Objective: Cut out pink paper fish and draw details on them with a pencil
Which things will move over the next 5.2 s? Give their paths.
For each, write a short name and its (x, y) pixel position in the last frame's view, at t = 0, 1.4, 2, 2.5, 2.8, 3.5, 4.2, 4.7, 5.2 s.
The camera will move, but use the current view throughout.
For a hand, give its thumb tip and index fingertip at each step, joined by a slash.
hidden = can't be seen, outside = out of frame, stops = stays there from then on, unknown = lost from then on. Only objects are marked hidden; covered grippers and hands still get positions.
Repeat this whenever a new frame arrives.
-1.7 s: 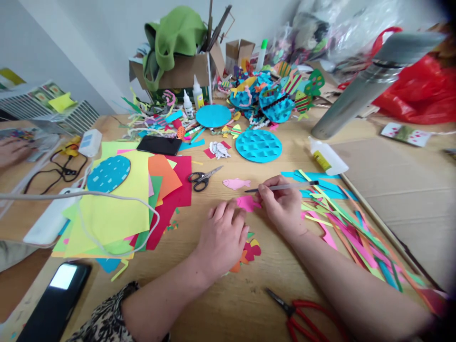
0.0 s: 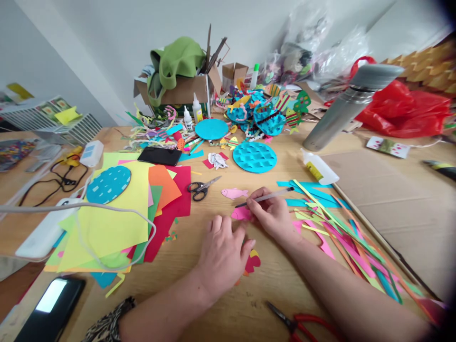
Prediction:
right hand: (245, 199)/(250, 203) (242, 208)/(245, 212) stops

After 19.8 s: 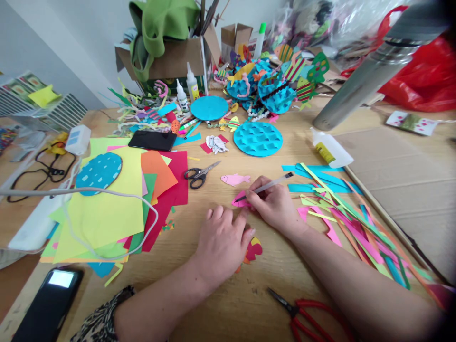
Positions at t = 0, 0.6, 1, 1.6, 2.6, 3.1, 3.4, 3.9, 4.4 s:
gray pen with black tip: (264, 187) (263, 187) (263, 188) (263, 188) (270, 187) (285, 191) (274, 187) (265, 188) (267, 187)
left hand: (251, 229)/(246, 214) (251, 229)/(246, 214) (252, 228)/(246, 213) (252, 229)/(246, 213) (252, 229)/(246, 213) (251, 228)/(247, 211) (250, 227)/(246, 213) (247, 224)/(245, 214) (245, 220)/(243, 212)
right hand: (246, 193)/(250, 197) (246, 194)/(249, 197) (246, 194)/(250, 198) (247, 193)/(250, 198) (249, 191)/(254, 196) (266, 177)/(258, 175) (258, 180)/(255, 176) (253, 189)/(251, 183) (256, 187)/(252, 181)

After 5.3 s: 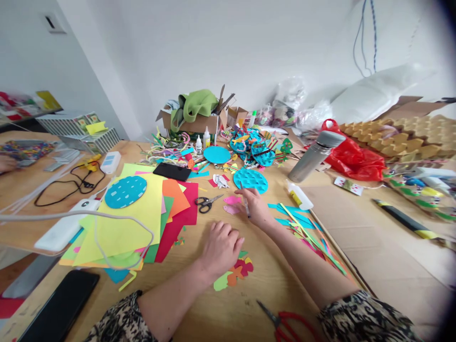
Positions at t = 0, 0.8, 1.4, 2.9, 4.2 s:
gray pen with black tip: (246, 203) (254, 200) (286, 244) (294, 255) (251, 227)
light green paper fish: (222, 281) (222, 281) (222, 281) (222, 289) (242, 237)
left hand: (241, 238)/(239, 238) (240, 238)/(239, 239) (231, 226)/(235, 228) (219, 276)/(222, 272) (231, 233)/(234, 231)
right hand: (236, 203)/(234, 194) (242, 199)/(244, 192) (272, 232)/(268, 230) (282, 244)/(277, 241) (245, 227)/(238, 223)

